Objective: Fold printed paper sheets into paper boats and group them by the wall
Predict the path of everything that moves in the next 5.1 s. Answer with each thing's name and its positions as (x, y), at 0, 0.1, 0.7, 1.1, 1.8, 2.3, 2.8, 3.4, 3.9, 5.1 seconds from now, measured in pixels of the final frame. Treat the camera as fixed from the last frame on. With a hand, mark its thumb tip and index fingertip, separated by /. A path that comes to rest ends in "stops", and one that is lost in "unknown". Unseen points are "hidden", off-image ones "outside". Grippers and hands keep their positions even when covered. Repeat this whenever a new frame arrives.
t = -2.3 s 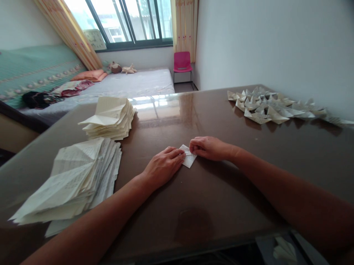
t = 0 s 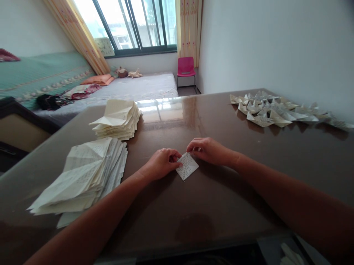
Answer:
white printed paper folded into a boat: (186, 166) (187, 166) (187, 151) stops
left hand: (182, 165)/(182, 160) (182, 163)/(181, 162) (181, 155)/(182, 152) (181, 158)/(181, 159) (181, 150)/(176, 155) (181, 151)/(176, 155) (181, 151)/(175, 155) (182, 158)/(188, 152) (182, 160)/(187, 153) (175, 160)/(177, 160)
right hand: (192, 153)/(188, 154) (192, 151)/(190, 151) (192, 153)/(190, 152) (197, 155)/(192, 156) (192, 147)/(196, 148) (191, 147)/(196, 148) (191, 147)/(197, 148) (192, 149)/(189, 147) (195, 153)/(188, 148) (197, 154)/(194, 152)

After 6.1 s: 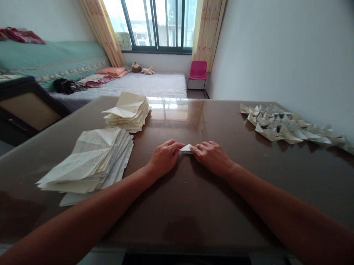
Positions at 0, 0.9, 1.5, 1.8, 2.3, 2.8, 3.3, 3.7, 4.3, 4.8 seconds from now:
white printed paper folded into a boat: (186, 149) (189, 151) (188, 157) (189, 156) (189, 156) (189, 157) (188, 157) (187, 156) stops
left hand: (177, 150)/(185, 148) (186, 156)/(188, 149) (181, 157)/(184, 154) (183, 158)/(184, 159) (183, 161)/(187, 161) (182, 166)/(189, 163) (183, 169)/(190, 165) (186, 169)/(190, 166) (183, 162)/(185, 163) (189, 160)/(192, 146)
right hand: (197, 153)/(192, 148) (193, 155)/(192, 149) (195, 157)/(192, 154) (198, 158)/(195, 156) (192, 159)/(192, 157) (193, 160)/(192, 157) (193, 158)/(186, 153) (193, 160)/(187, 156) (194, 164)/(191, 166) (190, 157)/(189, 143)

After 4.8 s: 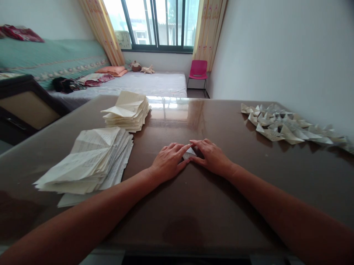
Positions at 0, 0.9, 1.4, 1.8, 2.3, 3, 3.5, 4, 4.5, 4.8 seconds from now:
white printed paper folded into a boat: (189, 154) (189, 151) (189, 155) (189, 156) (189, 157) (188, 150) stops
left hand: (189, 161)/(192, 146) (185, 152)/(185, 150) (187, 151)/(186, 153) (188, 153)/(189, 152) (188, 153)/(187, 155) (181, 144)/(180, 146) (177, 142)/(175, 144) (178, 146)/(177, 148) stops
right hand: (191, 158)/(190, 143) (192, 154)/(193, 153) (193, 151)/(190, 153) (194, 152)/(191, 154) (193, 154)/(191, 155) (198, 148)/(197, 147) (203, 148)/(202, 147) (198, 161)/(194, 137) (196, 159)/(198, 153) (197, 152)/(203, 151)

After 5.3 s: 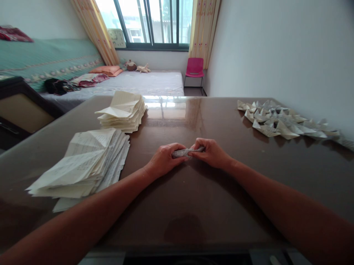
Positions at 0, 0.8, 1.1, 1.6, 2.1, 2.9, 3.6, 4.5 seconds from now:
white printed paper folded into a boat: (187, 153) (187, 153) (187, 153) (187, 154) (187, 150) (187, 151) (190, 153) (318, 140)
left hand: (187, 158)/(185, 151) (185, 157)/(186, 156) (185, 158)/(186, 157) (183, 156)/(185, 157) (179, 155)/(182, 147) (179, 153)/(181, 156) (184, 159)/(188, 160) (181, 162)/(188, 155)
right hand: (190, 154)/(197, 153) (189, 155)/(195, 155) (190, 156)/(193, 151) (190, 155)/(190, 155) (194, 151)/(194, 151) (196, 153)/(195, 155) (194, 153)/(191, 151) (327, 147)/(322, 146)

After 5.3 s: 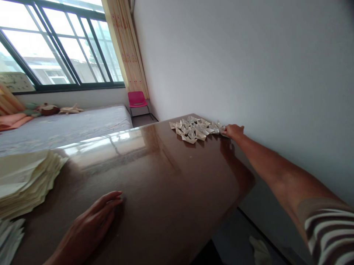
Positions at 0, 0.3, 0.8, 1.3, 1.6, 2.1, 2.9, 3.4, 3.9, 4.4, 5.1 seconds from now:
white printed paper sheet: outside outside outside outside outside outside (118, 201) (117, 196) (118, 194) stops
left hand: (114, 213)/(123, 202) (116, 213)/(124, 203) (85, 212)/(98, 204) outside outside outside (135, 197)/(136, 199) (136, 192)/(139, 192) (135, 193)/(139, 192) stops
right hand: (224, 132)/(227, 132) (206, 135)/(206, 136) (122, 197)/(126, 196) (126, 199)/(128, 199) (127, 200)/(128, 200) (127, 200)/(128, 201) (141, 174)/(137, 174) (192, 144)/(191, 137) (185, 142)/(181, 136) (183, 139)/(179, 135) (179, 134)/(177, 131)

